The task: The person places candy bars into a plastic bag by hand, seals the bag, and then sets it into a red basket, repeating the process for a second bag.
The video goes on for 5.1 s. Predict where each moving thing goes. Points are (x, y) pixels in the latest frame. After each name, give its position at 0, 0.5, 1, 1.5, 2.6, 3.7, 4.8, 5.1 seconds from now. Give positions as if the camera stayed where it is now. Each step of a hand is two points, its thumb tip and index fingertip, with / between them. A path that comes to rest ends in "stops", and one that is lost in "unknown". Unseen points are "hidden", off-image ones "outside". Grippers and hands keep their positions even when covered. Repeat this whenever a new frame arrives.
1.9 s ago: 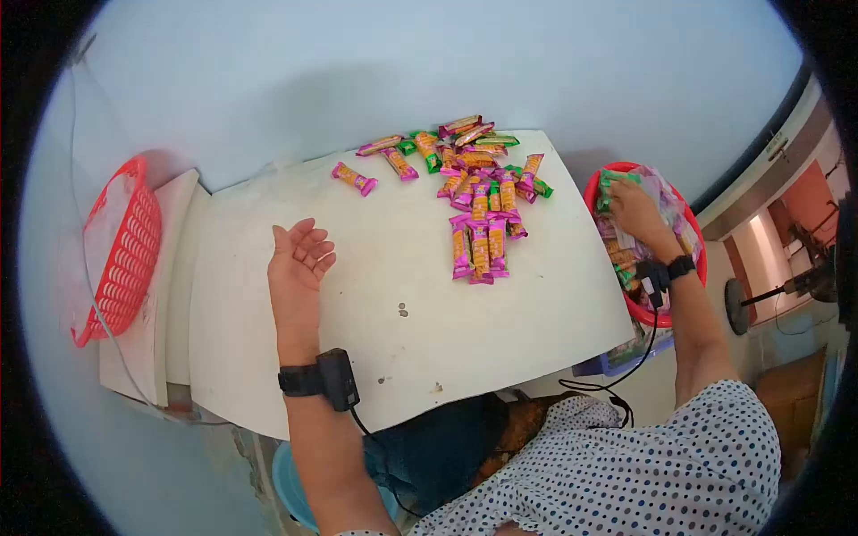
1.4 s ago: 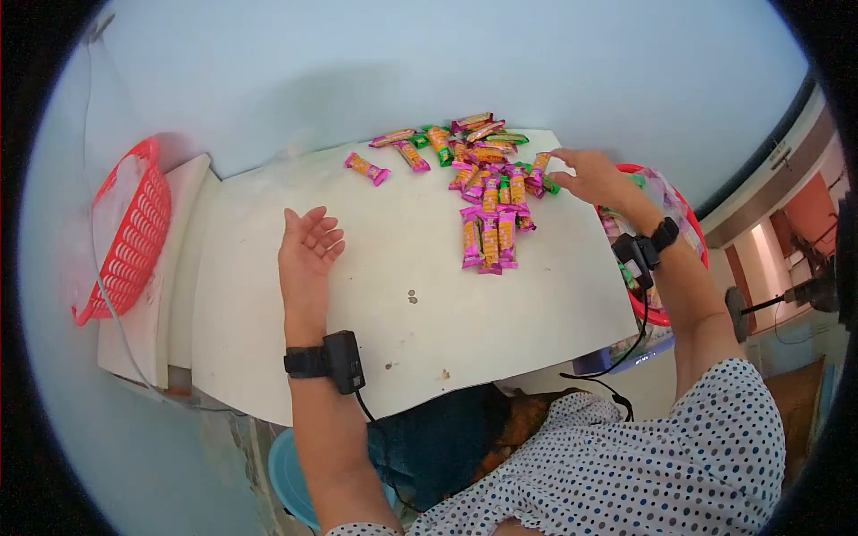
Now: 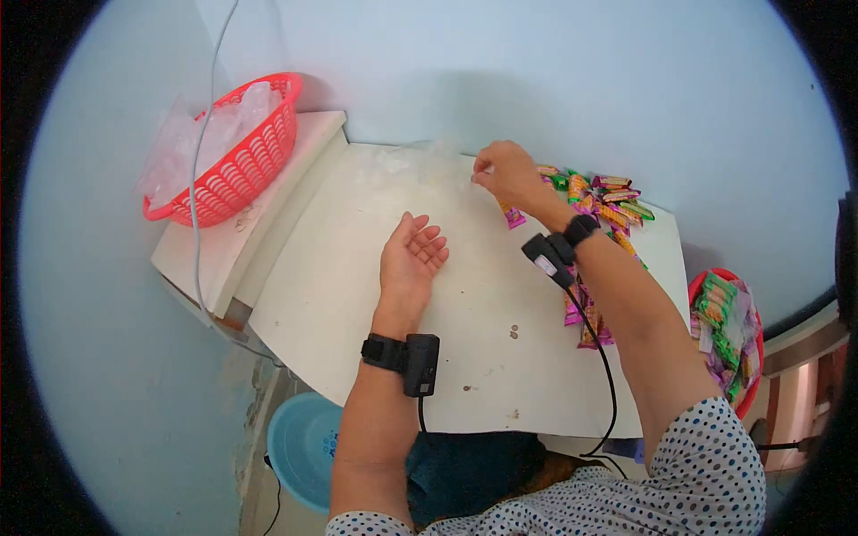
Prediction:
clear zip plastic bag: (442, 167) (489, 189) (493, 235) (484, 221) (480, 224) (493, 218) (519, 235) (517, 225)
left hand: (403, 213)/(426, 220) (437, 206)/(443, 200) (453, 230)/(454, 220) (434, 221)/(433, 212) (433, 218)/(433, 210) (430, 220)/(431, 210) (458, 230)/(460, 220) (455, 224)/(466, 218)
right hand: (477, 176)/(481, 170) (512, 176)/(508, 193) (496, 192)/(487, 203) (504, 184)/(501, 192) (501, 198)/(503, 206) (542, 183)/(542, 192) (541, 156)/(534, 167) (555, 144)/(543, 154)

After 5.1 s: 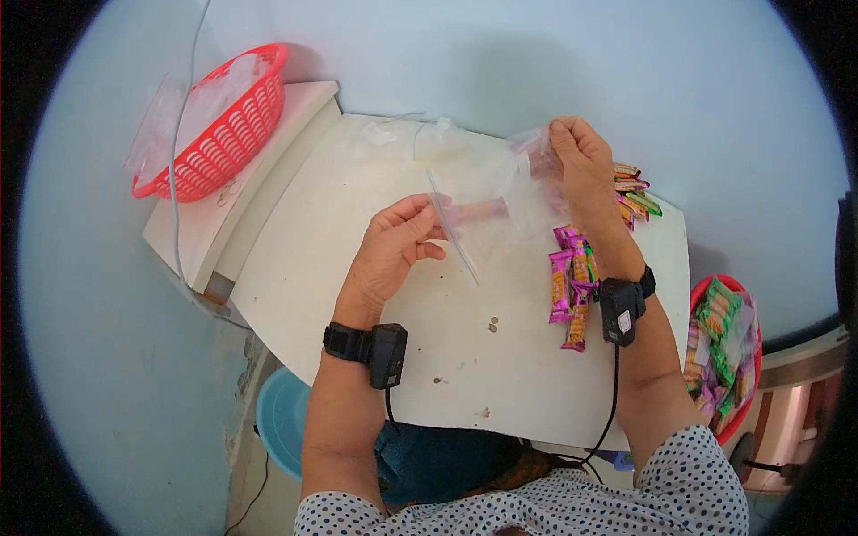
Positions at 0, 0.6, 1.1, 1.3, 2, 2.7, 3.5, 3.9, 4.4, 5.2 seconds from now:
clear zip plastic bag: (496, 214) (367, 191) (423, 208) (423, 207) (426, 208) (423, 211) (452, 214) (459, 224) stops
green-wrapped candy bar: (577, 173) (577, 173) (577, 173) (577, 173) (577, 173) (577, 173) (577, 173) (577, 173) (560, 188) (551, 179)
left hand: (433, 207)/(448, 200) (326, 185)/(324, 183) (460, 228)/(459, 222) (454, 226)/(454, 221) (457, 222)/(455, 217) (444, 225)/(448, 218) (469, 234)/(469, 221) (484, 248)/(479, 249) (478, 249)/(475, 252) (479, 245)/(473, 242)
right hand: (552, 124)/(539, 134) (516, 145)/(511, 146) (458, 205)/(459, 205) (458, 207)/(459, 202) (473, 214)/(469, 199) (468, 223)/(472, 201) (535, 175)/(531, 163) (587, 183)/(569, 164) (578, 183)/(580, 168) (577, 181)/(574, 168)

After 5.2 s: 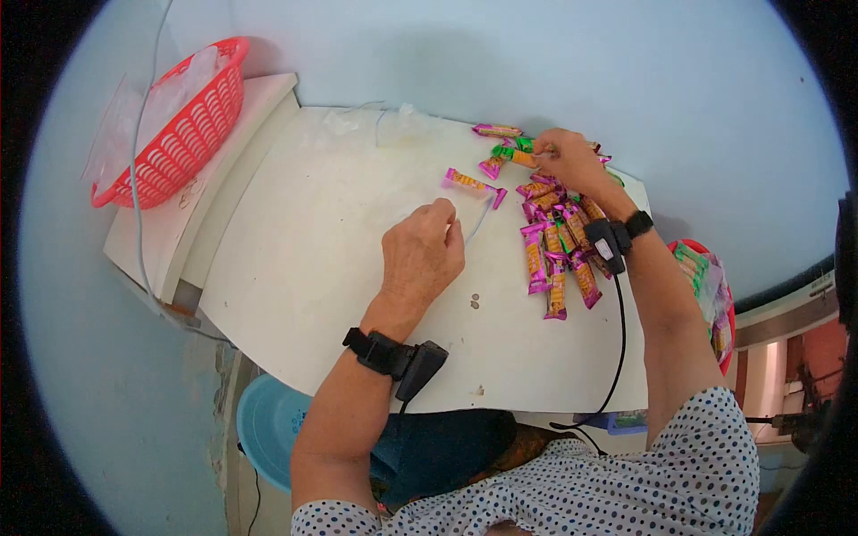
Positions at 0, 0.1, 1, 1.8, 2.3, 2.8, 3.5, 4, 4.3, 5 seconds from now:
clear zip plastic bag: (429, 205) (427, 206) (428, 206) (426, 204) (432, 204) (437, 206) (445, 211) (457, 214) (474, 211) (474, 216)
green-wrapped candy bar: (516, 157) (511, 158) (496, 176) (492, 164) (506, 223) (492, 235) (499, 242) (438, 236) stops
left hand: (453, 223)/(448, 220) (452, 223)/(446, 221) (449, 227)/(449, 223) (445, 224)/(445, 224) (452, 224)/(451, 220) (462, 221)/(459, 218) (484, 235)/(484, 224) (489, 243)/(490, 233) stops
right hand: (540, 158)/(537, 145) (550, 156)/(550, 146) (524, 176)/(525, 162) (511, 176)/(513, 155) (531, 245)/(538, 223) (509, 255)/(518, 239) (504, 252)/(506, 240) (490, 270)/(481, 261) (501, 276)/(492, 270) (606, 228)/(612, 226)

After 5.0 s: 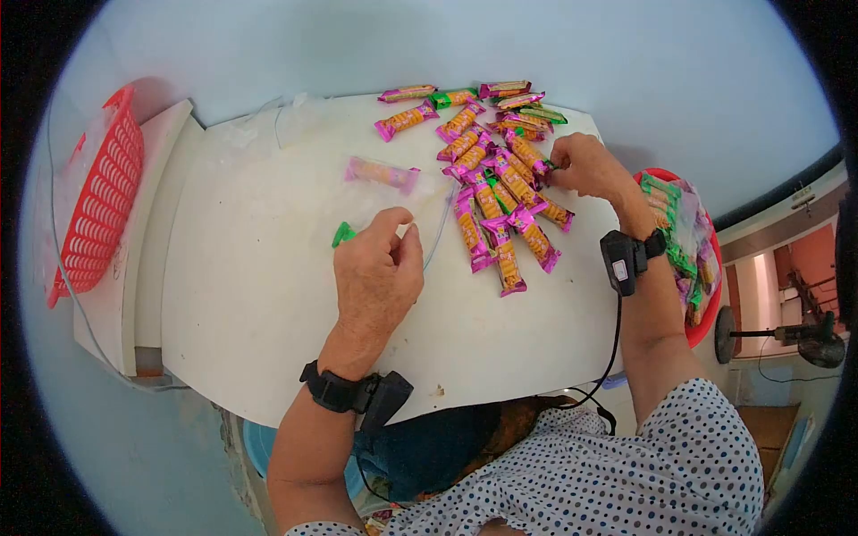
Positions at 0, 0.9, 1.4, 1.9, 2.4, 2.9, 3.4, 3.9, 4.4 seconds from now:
green-wrapped candy bar: (531, 155) (455, 218) (390, 220) (369, 226) (368, 224) (362, 225) (359, 223) (349, 226) (354, 231)
green-wrapped candy bar: (501, 194) (501, 194) (501, 194) (501, 194) (501, 194) (511, 162) (460, 231) (427, 207) (385, 212)
left hand: (410, 229)/(408, 220) (401, 224)/(400, 214) (421, 236)/(416, 222) (423, 234)/(420, 221) (424, 236)/(419, 223) (417, 235)/(414, 222) (407, 227)/(404, 216) (418, 233)/(414, 216) (432, 247)/(433, 230)
right hand: (554, 175)/(561, 171) (493, 216)/(503, 218) (436, 229)/(436, 241) (460, 225)/(462, 230) (513, 202)/(520, 188) (531, 183)/(526, 164) (472, 219)/(467, 226) (454, 202)/(445, 201) (439, 224)/(432, 221)

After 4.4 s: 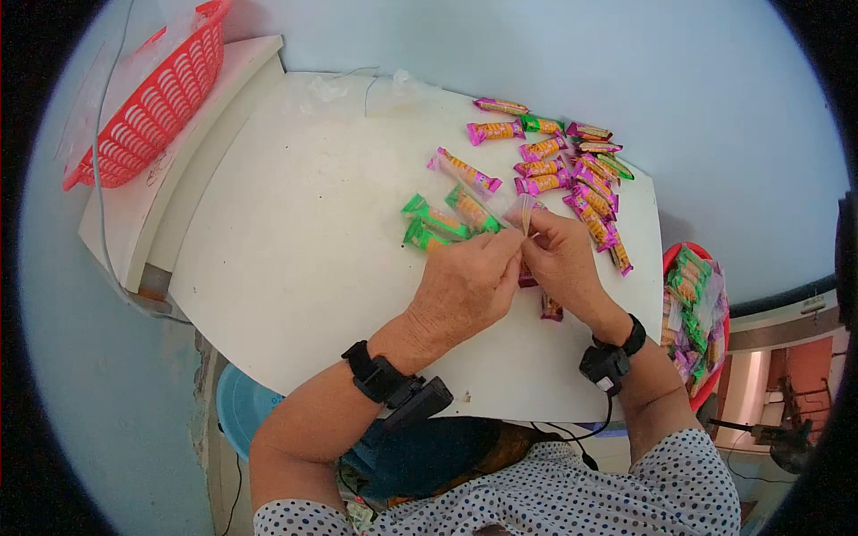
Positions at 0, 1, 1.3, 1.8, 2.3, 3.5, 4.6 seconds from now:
green-wrapped candy bar: (615, 166) (615, 166) (615, 166) (615, 166) (615, 166) (622, 165) (599, 187)
left hand: (508, 257)/(516, 241) (507, 250)/(512, 230) (506, 258)/(516, 229) (508, 268)/(528, 232) (510, 265)/(531, 228) (501, 261)/(520, 234) (493, 248)/(500, 225)
right hand: (514, 237)/(507, 233) (516, 265)/(513, 257) (515, 273)/(514, 266) (505, 273)/(509, 257) (499, 270)/(501, 249) (631, 177)/(629, 154) (628, 197)/(621, 196)

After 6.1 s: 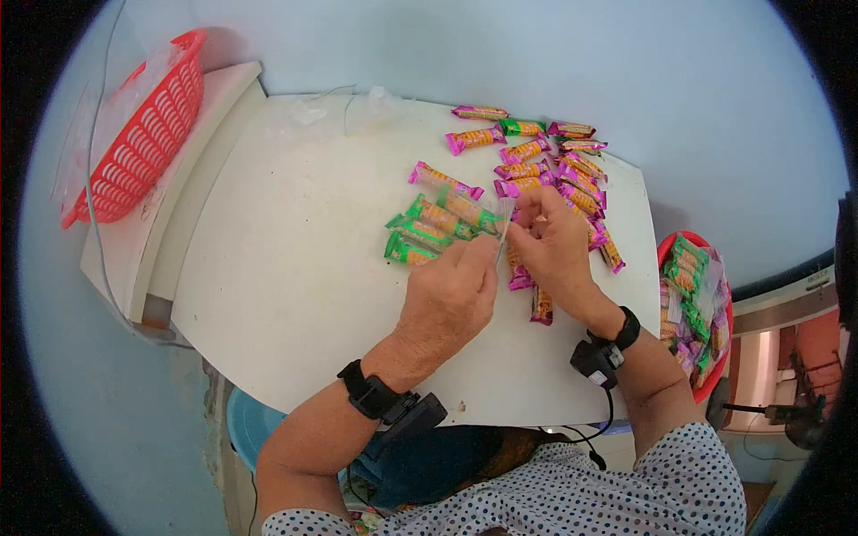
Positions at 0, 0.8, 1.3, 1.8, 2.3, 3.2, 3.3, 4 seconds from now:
clear zip plastic bag: (449, 222) (451, 228) (452, 231) (451, 233) (448, 232) (430, 239) (430, 238) (453, 237)
green-wrapped candy bar: (410, 253) (410, 252) (413, 254) (412, 253) (406, 253) (387, 262) (385, 260) (401, 258)
green-wrapped candy bar: (420, 233) (420, 234) (422, 235) (421, 235) (417, 235) (398, 243) (398, 241) (410, 236)
green-wrapped candy bar: (441, 218) (441, 220) (441, 221) (441, 222) (438, 224) (414, 229) (414, 228) (427, 220)
green-wrapped candy bar: (469, 210) (460, 211) (456, 211) (456, 215) (450, 221) (413, 221) (414, 219) (471, 203)
green-wrapped candy bar: (523, 127) (523, 127) (516, 126) (521, 122) (557, 268) (417, 258) stops
left hand: (487, 261)/(492, 248) (489, 267)/(494, 250) (499, 295)/(479, 286) (489, 280)/(478, 285) (489, 264)/(480, 273) (495, 262)/(488, 258) (494, 261)/(488, 255) (487, 255)/(482, 254)
right hand: (507, 224)/(513, 205) (560, 164)/(550, 148) (533, 127)/(535, 123) (529, 128)/(536, 123) (578, 266)/(573, 260) (476, 273)/(477, 273) (476, 272)/(476, 271) (597, 177)/(587, 176)

